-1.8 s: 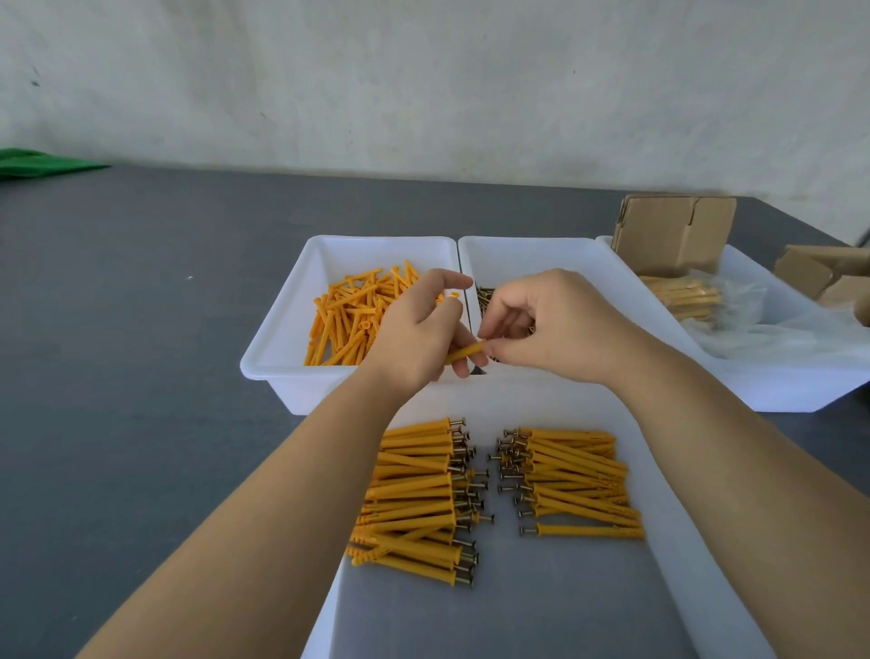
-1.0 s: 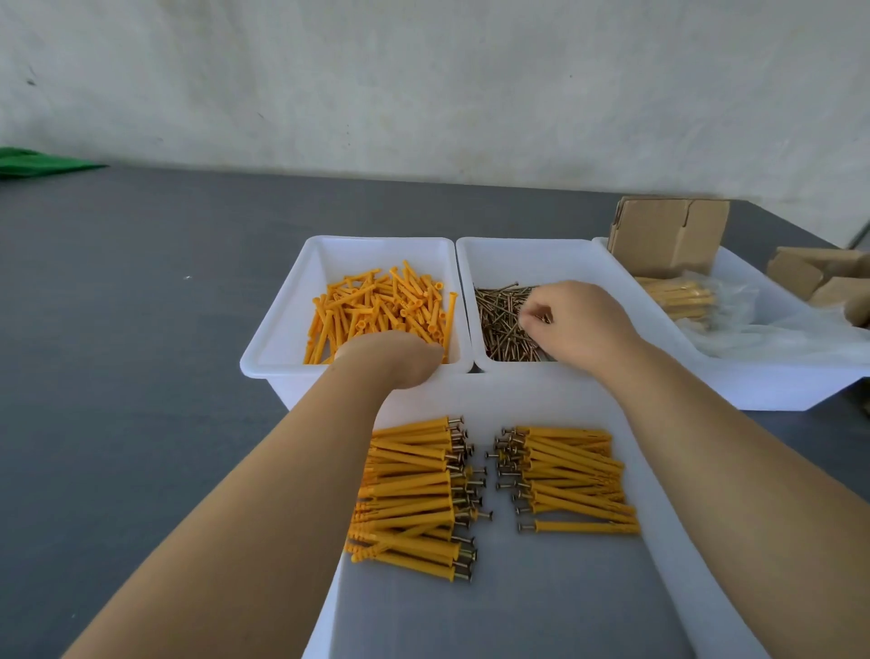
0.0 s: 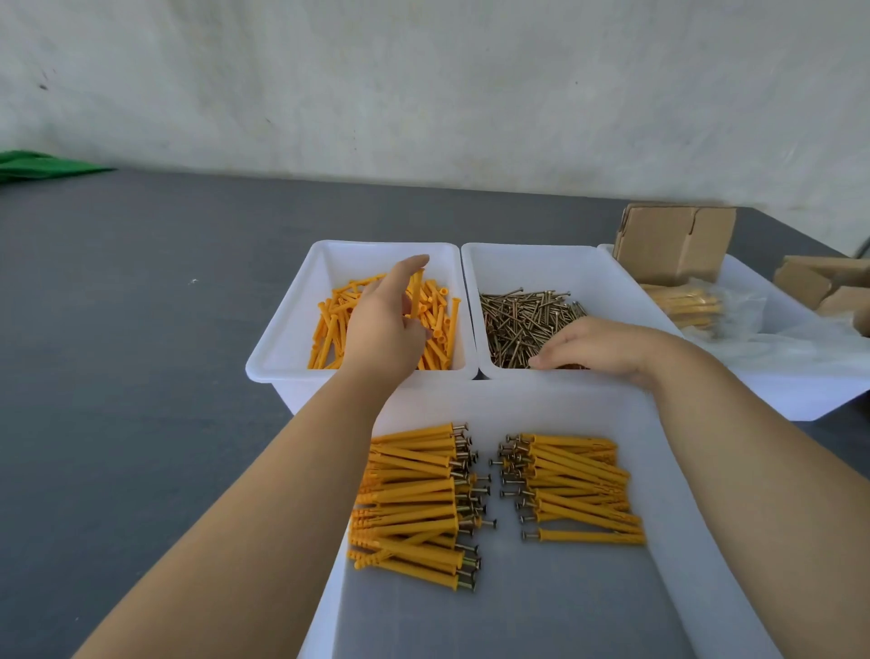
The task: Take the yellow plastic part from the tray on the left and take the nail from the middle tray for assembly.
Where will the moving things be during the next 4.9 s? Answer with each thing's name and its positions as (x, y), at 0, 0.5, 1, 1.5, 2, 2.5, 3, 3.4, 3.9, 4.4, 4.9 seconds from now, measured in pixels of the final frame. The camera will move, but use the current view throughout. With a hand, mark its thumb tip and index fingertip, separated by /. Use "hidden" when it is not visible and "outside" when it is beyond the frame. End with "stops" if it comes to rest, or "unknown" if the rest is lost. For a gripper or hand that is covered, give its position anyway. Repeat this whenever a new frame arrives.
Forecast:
yellow plastic wall plug: (416, 292) (447, 303) (481, 315) (476, 348) (431, 404) (410, 456) hidden hidden hidden hidden hidden
yellow plastic wall plug: hidden hidden hidden hidden hidden hidden hidden hidden (440, 298) (440, 326) (460, 325)
left hand: (401, 318)/(423, 251) (463, 306)/(476, 289) (479, 317)/(493, 303) (495, 353)/(483, 312) (469, 284)/(460, 307) (407, 323)/(402, 335) (425, 348)/(401, 347) (406, 341)/(410, 319) (433, 295)/(438, 288) (483, 305)/(447, 249) (472, 308)/(499, 291)
right hand: (526, 364)/(528, 375) (556, 251)/(545, 246) (534, 269)/(523, 261) (491, 348)/(486, 337) (478, 392)/(470, 386) (441, 441)/(448, 437) (533, 352)/(538, 357) (531, 360)/(530, 377) (522, 365)/(535, 381) (519, 337)/(517, 342) (546, 268)/(552, 244)

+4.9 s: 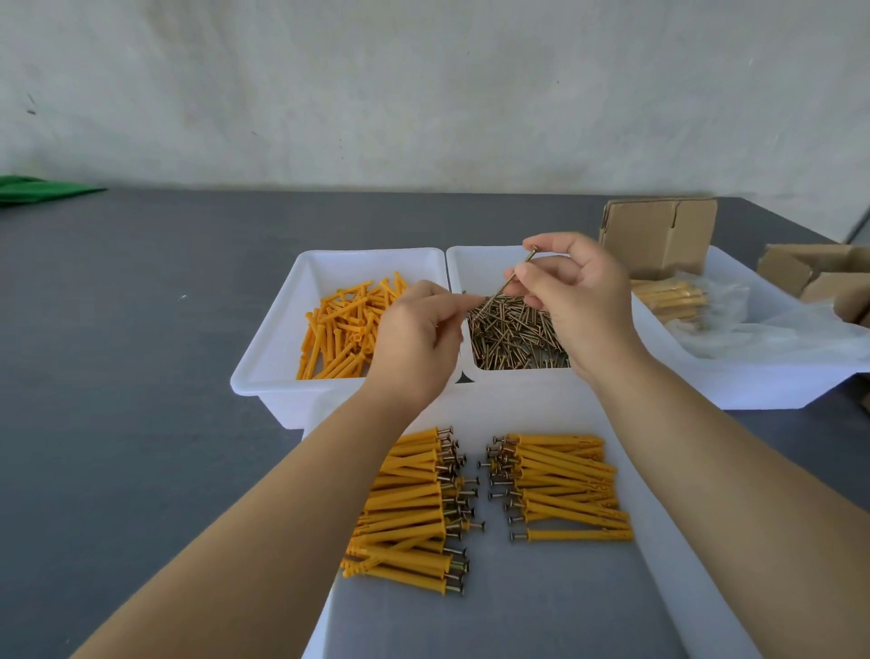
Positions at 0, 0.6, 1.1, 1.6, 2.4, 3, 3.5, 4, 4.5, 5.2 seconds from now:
yellow plastic wall plug: (440, 329) (464, 326) (446, 361) (428, 396) hidden hidden hidden hidden hidden hidden
yellow plastic wall plug: hidden hidden hidden hidden hidden hidden hidden (422, 297) (431, 300) (459, 319)
metal nail: hidden hidden hidden hidden hidden hidden hidden hidden (524, 287) (467, 313)
left hand: (452, 311)/(477, 293) (482, 320)/(447, 228) (492, 351)/(506, 244) (391, 262)/(393, 256) (412, 346)/(388, 371) (382, 353)/(399, 349) (396, 310)/(410, 279) (402, 306)/(416, 276) (436, 291)/(438, 267) (460, 315)/(459, 303)
right hand: (522, 269)/(527, 245) (516, 266)/(519, 245) (468, 344)/(471, 333) (460, 356)/(458, 353) (495, 325)/(502, 335) (502, 367)/(529, 375) (496, 368)/(504, 385) (519, 330)/(513, 295) (522, 298)/(528, 246) (483, 303)/(461, 291)

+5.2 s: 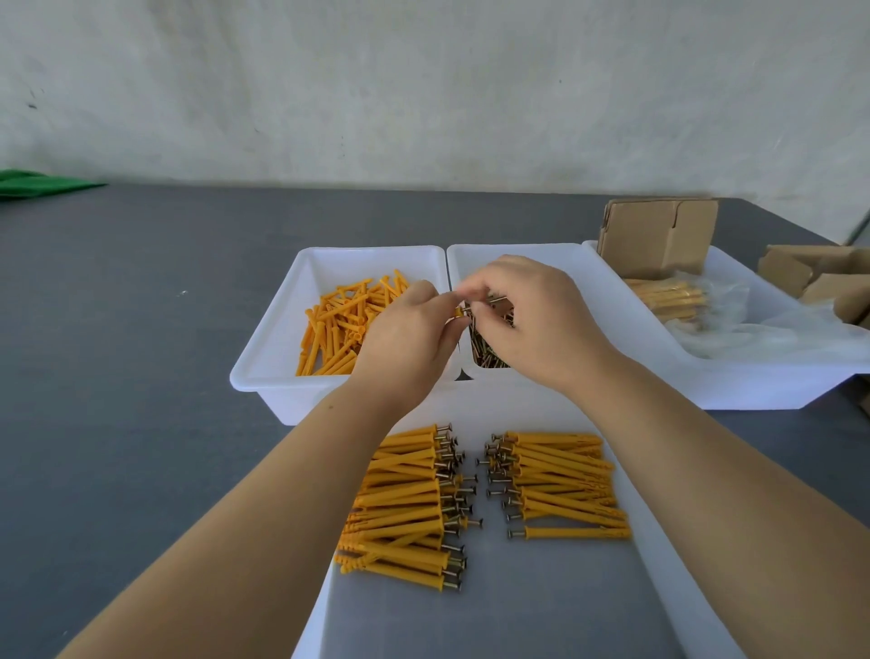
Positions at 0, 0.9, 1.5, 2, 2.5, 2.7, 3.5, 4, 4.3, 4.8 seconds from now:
yellow plastic wall plug: (458, 317) (415, 407) hidden hidden hidden hidden hidden hidden hidden hidden
yellow plastic wall plug: hidden hidden hidden hidden (401, 323) (408, 319) (443, 311) (458, 316) (469, 319) (468, 302)
metal nail: hidden hidden hidden hidden hidden hidden (513, 294) (515, 285) (506, 294) (478, 294)
left hand: (459, 313)/(459, 301) (361, 286)/(367, 265) (416, 352)/(401, 381) (428, 356)/(411, 383) (422, 331)/(414, 307) (428, 331)/(418, 291) (408, 319)/(441, 280) (456, 309)/(432, 347) (475, 319)/(460, 340) (465, 313)/(472, 336)
right hand: (482, 301)/(460, 288) (457, 393)/(450, 391) (514, 313)/(515, 332) (509, 369)/(516, 381) (497, 324)/(500, 379) (499, 352)/(501, 375) (518, 265)/(494, 290) (535, 244)/(502, 274) (506, 261)/(484, 279) (462, 310)/(459, 297)

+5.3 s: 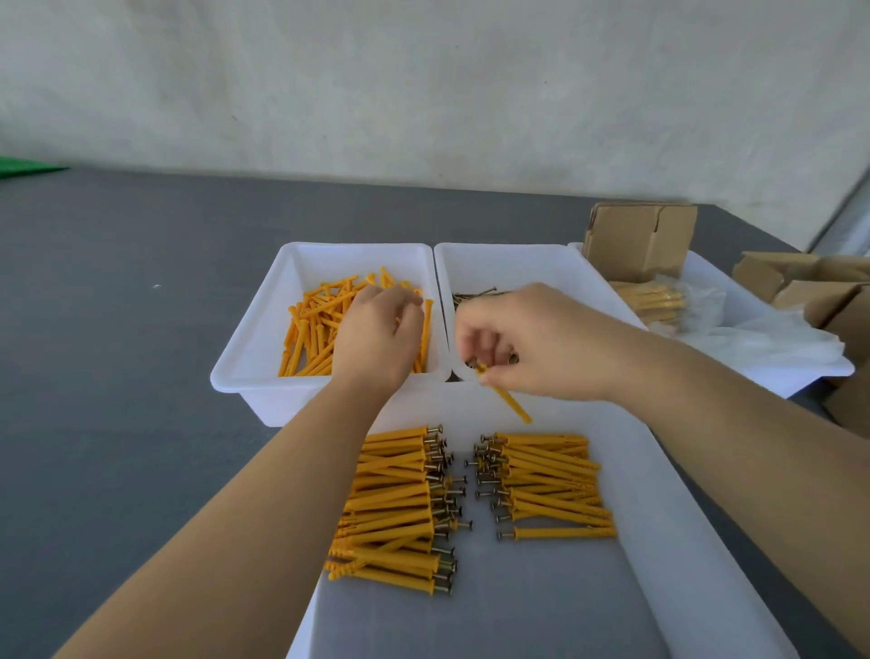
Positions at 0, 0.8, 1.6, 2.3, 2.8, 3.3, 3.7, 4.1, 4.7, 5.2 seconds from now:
yellow plastic wall plug: hidden hidden hidden hidden (377, 279) (444, 369) (444, 379) (552, 443) hidden hidden
metal nail: hidden hidden hidden (508, 296) (490, 309) (505, 294) (476, 323) (520, 390) hidden hidden
left hand: (405, 301)/(421, 299) (422, 348)/(392, 370) (415, 353)/(415, 369) (394, 299)/(398, 301) (383, 278)/(395, 251) (475, 327)/(482, 320) (472, 329)/(471, 321) (520, 397)/(538, 375) (533, 486)/(530, 479) (531, 480)/(524, 474)
right hand: (480, 376)/(468, 361) (506, 381)/(508, 373) (494, 376)/(489, 371) (512, 296)/(520, 257) (491, 307)/(499, 270) (501, 297)/(515, 259) (477, 303)/(477, 289) (560, 263)/(536, 273) (551, 281)/(534, 281) (547, 289)/(529, 289)

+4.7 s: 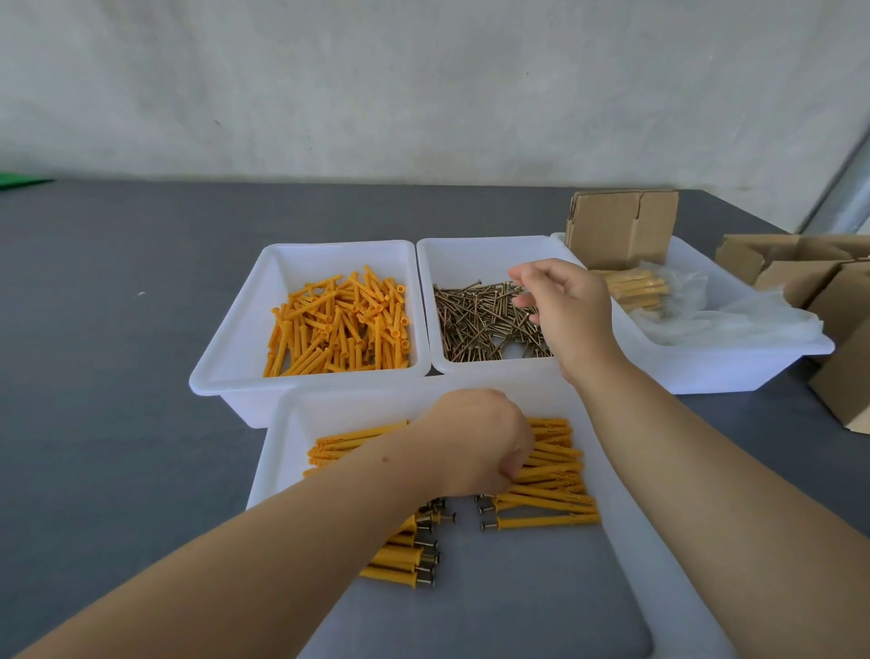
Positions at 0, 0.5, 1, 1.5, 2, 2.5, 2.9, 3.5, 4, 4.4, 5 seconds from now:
yellow plastic wall plug: hidden hidden hidden hidden hidden (366, 273) (429, 317) (438, 319) (545, 455) hidden hidden
metal nail: hidden hidden hidden hidden hidden hidden (488, 299) (448, 313) hidden hidden hidden
left hand: (514, 476)/(511, 469) (512, 470)/(505, 464) (472, 336)/(460, 349) (402, 349)/(371, 351) (376, 332)/(385, 335) (371, 265)/(385, 259) (428, 315)/(442, 296) (445, 322)/(464, 306) (512, 428)/(522, 425) (538, 463)/(513, 455) (382, 342)/(358, 363)
right hand: (527, 271)/(509, 272) (523, 279)/(505, 280) (492, 339)/(501, 357) (495, 352)/(513, 373) (477, 349)/(490, 361) (479, 348)/(478, 346) (514, 277)/(499, 264) (482, 256)/(460, 255) (543, 259)/(521, 270) (526, 278)/(514, 291) (497, 359)/(494, 371)

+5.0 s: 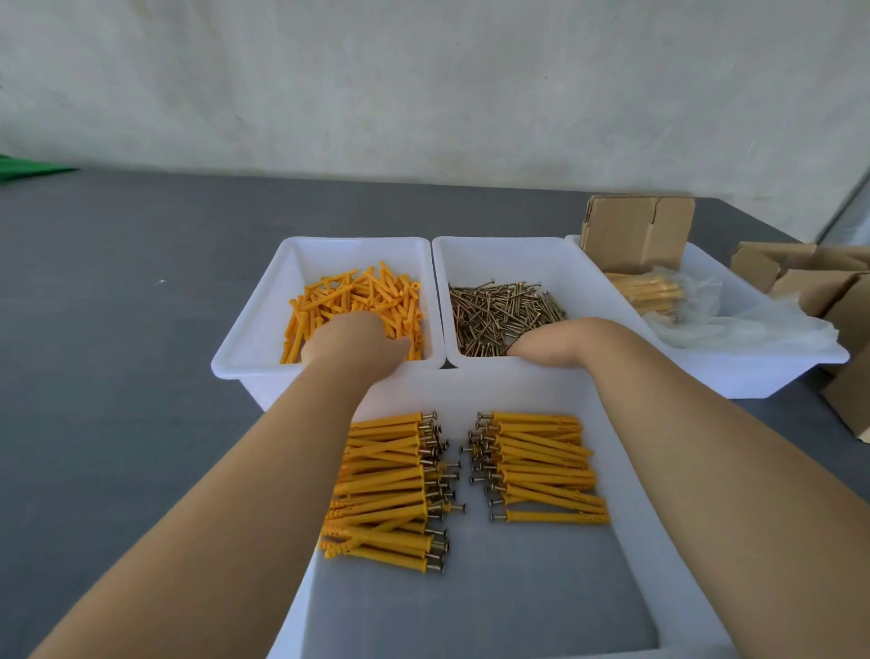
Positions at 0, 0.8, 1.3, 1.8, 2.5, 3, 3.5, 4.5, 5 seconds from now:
yellow plastic wall plug: hidden hidden (404, 286) (422, 325) (447, 383) (470, 374) hidden hidden hidden
metal nail: hidden hidden hidden (480, 288) (482, 280) (470, 309) hidden hidden hidden
left hand: (397, 335)/(373, 355) (413, 342)/(400, 337) (410, 290)/(419, 286) (415, 284)/(435, 275) (461, 328)/(467, 315) (471, 322)/(477, 290) (529, 417)/(536, 427) (396, 340)/(374, 338) (388, 328)/(374, 331)
right hand: (510, 356)/(506, 369) (505, 351)/(501, 349) (488, 347)/(485, 356) (493, 264)/(490, 244) (495, 251)/(501, 229) (497, 241)/(482, 266) (542, 255)/(526, 266) (506, 350)/(503, 364) (496, 354)/(504, 362)

